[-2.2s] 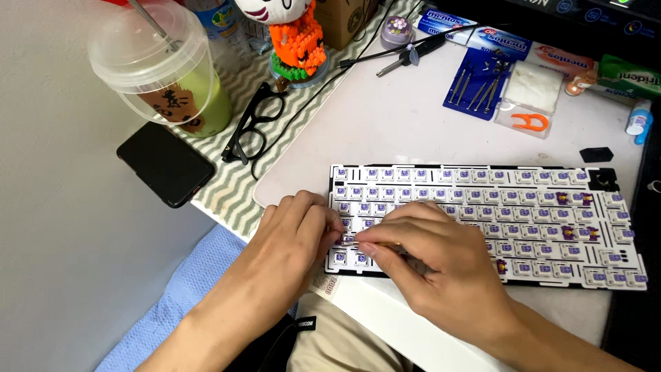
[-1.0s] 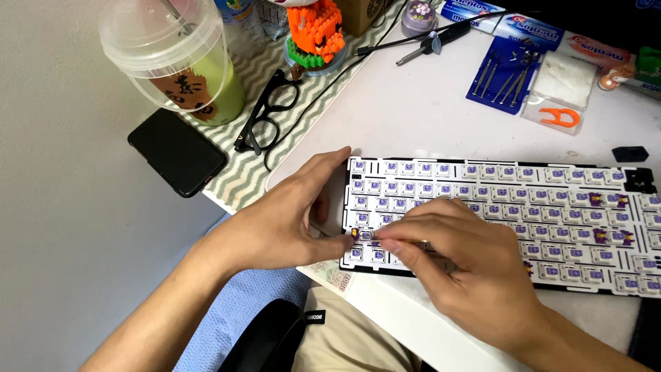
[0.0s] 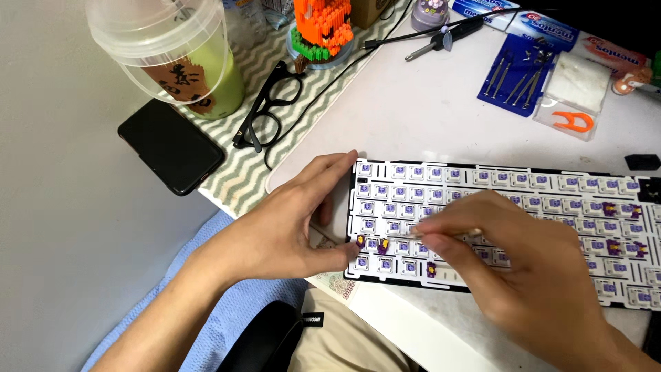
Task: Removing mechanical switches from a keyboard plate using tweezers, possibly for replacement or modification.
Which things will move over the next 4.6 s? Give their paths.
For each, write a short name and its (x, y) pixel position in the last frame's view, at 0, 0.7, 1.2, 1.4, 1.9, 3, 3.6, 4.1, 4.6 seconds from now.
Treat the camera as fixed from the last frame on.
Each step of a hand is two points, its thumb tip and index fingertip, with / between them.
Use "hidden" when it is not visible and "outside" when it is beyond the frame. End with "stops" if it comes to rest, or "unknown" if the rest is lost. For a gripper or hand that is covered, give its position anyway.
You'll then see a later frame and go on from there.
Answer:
gold metal tweezers: (436, 234) (447, 250) (443, 252) (441, 251) (430, 246) (425, 237) (421, 236) stops
left hand: (354, 260)/(362, 153) (376, 262)/(381, 226) (375, 259)/(378, 233) (373, 261)/(376, 236) (372, 262)/(376, 242) (370, 260)/(375, 242) (371, 262)/(375, 242) (371, 257)/(376, 240) (368, 253)/(372, 236)
right hand: (432, 239)/(423, 232) (446, 253)/(437, 243) (439, 255)/(431, 249) (439, 255)/(431, 249) (426, 256)/(420, 241) (422, 243)/(414, 238) (417, 240)/(407, 238) (417, 238)/(407, 236) (416, 237)/(408, 232)

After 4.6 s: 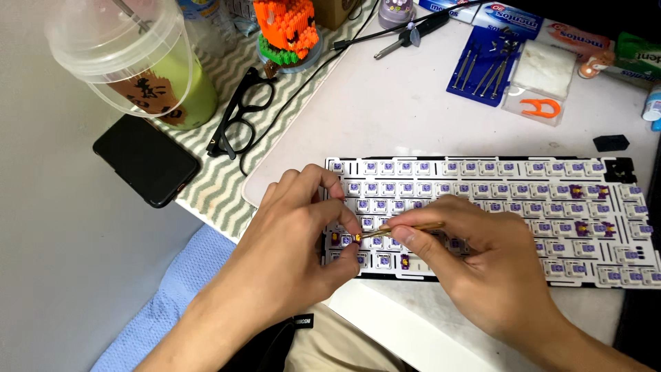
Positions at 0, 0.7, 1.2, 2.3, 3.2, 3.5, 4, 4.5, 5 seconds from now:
white keyboard plate with purple switches: (485, 219) (488, 217) (486, 217) (477, 207) (479, 213) (478, 213) (495, 218) (496, 219) (488, 217)
gold metal tweezers: (403, 229) (396, 227) (394, 228) (398, 235) (379, 240) (378, 240) (389, 243) (384, 259) (408, 251)
left hand: (354, 251)/(357, 234) (347, 251)/(357, 239) (347, 248)/(355, 230) (342, 241)/(357, 145) (327, 238)/(328, 132) (332, 238)/(336, 133) (337, 243)/(364, 145) (337, 243)/(357, 153) (335, 242)/(353, 151)
right hand: (398, 232)/(390, 228) (392, 229)/(382, 226) (389, 230)/(382, 224) (391, 235)/(386, 232) (389, 243)/(381, 237) (388, 244)/(380, 238) (394, 249)/(383, 242) (397, 279)/(380, 260) (406, 249)/(397, 249)

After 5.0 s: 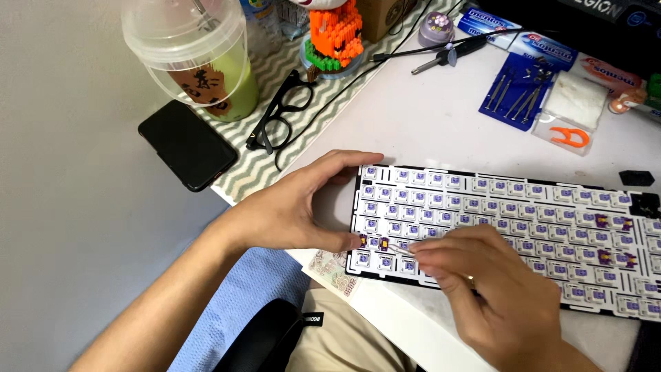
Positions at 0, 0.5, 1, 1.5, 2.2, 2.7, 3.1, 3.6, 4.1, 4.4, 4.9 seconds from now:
gold metal tweezers: (431, 261) (438, 247) (433, 248) (431, 252) (432, 253) (431, 250) (431, 248) (431, 250) (432, 251) (430, 249) (433, 246)
left hand: (357, 247)/(383, 161) (360, 248)/(361, 229) (361, 249)/(360, 242) stops
right hand: (430, 260)/(420, 259) (433, 249)/(423, 245) (430, 250)/(418, 247) (426, 253)/(416, 247) (429, 252)/(420, 252) (430, 251)/(421, 249) (428, 250)/(418, 246) (425, 250)/(415, 246) (428, 251)/(419, 247) (426, 248)/(416, 246) (430, 245)/(420, 242)

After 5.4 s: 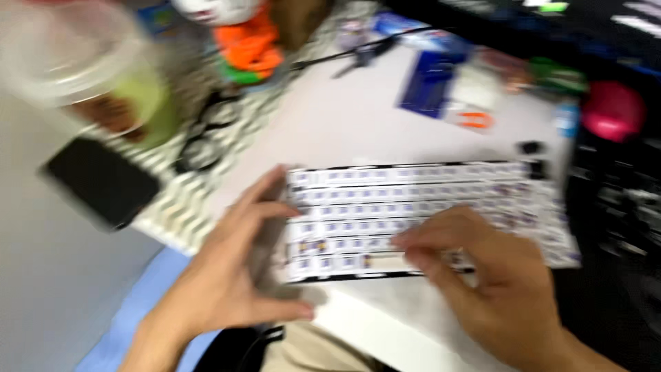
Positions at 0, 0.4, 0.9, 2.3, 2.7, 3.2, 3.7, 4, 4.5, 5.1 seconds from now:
white keyboard plate with purple switches: (426, 219) (383, 223) (334, 197) (421, 228) (423, 228) (420, 222) (428, 219) stops
gold metal tweezers: (426, 250) (553, 321) (562, 311) stops
small precision screwdriver: hidden outside hidden (511, 266) (406, 260) (373, 287) (367, 289) (366, 292) (364, 292) (361, 284)
left hand: (312, 315)/(299, 214) (294, 287)/(272, 151) (245, 127)/(253, 146) (325, 309)/(310, 188) (324, 313)/(322, 187) (328, 305)/(328, 232) (334, 290)/(333, 253) (334, 298)/(333, 254) stops
right hand: (414, 252)/(405, 247) (558, 334)/(556, 322) outside (513, 267)/(499, 266) (401, 272)/(413, 278) (374, 296)/(389, 299) (361, 297)/(382, 307) (360, 300)/(377, 307) (362, 299)/(381, 306) (369, 287)/(366, 284)

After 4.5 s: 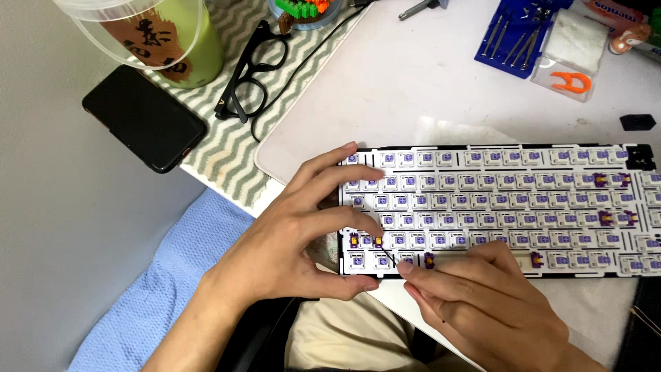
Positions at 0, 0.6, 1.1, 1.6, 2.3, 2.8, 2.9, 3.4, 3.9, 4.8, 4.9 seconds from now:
white keyboard plate with purple switches: (504, 211) (505, 209) (504, 210) (502, 210) (500, 213) (499, 214) (500, 214) (501, 217) (497, 220) (491, 215) (491, 215)
small precision screwdriver: (409, 278) (407, 270) (407, 263) (417, 274) (390, 278) (384, 274) (381, 272) (430, 268) (404, 232) (387, 251) (387, 252)
left hand: (378, 285)/(378, 238) (377, 283)/(379, 235) (375, 279)/(377, 242) (373, 282)/(376, 240) (340, 235)/(378, 238) (354, 245)/(380, 240) (352, 244)/(378, 239) (350, 243)/(374, 229) (344, 256)/(366, 222) (341, 257)/(339, 254) (342, 258)/(337, 254)
right hand: (404, 283)/(426, 293) (413, 272)/(411, 268) (418, 282)/(404, 261) (413, 273)/(410, 271) (384, 280)/(399, 293) (379, 282)/(405, 301) (379, 286)/(395, 297) (407, 266)/(417, 268) (396, 236)/(403, 222) (378, 251)/(384, 253) (378, 252)/(383, 253)

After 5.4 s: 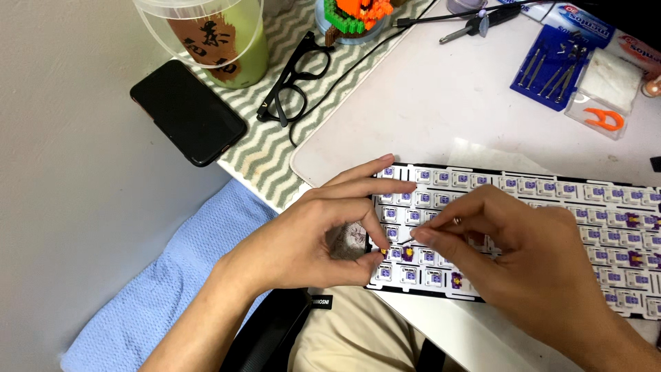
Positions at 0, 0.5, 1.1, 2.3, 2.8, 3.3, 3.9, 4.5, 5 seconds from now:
white keyboard plate with purple switches: (534, 238) (538, 239) (538, 238) (539, 242) (547, 245) (543, 244) (550, 245) (538, 247) (542, 245)
small precision screwdriver: (429, 232) (426, 240) (416, 251) (414, 230) (449, 246) (448, 234) (469, 230) (580, 289) (627, 314)
left hand: (377, 265)/(381, 258) (376, 262)/(381, 238) (378, 263)/(380, 238) (376, 272)/(430, 164) (375, 251)/(409, 157) (392, 262)/(443, 158) (398, 255)/(431, 152) (395, 249)/(403, 155) (395, 249)/(400, 153)
right hand: (423, 239)/(435, 229) (421, 243)/(428, 235) (411, 257)/(416, 251) (406, 238)/(411, 234) (436, 253)/(442, 250) (437, 245)/(450, 255) (454, 249)/(448, 239) (535, 345)/(526, 312) (623, 329)/(625, 295)

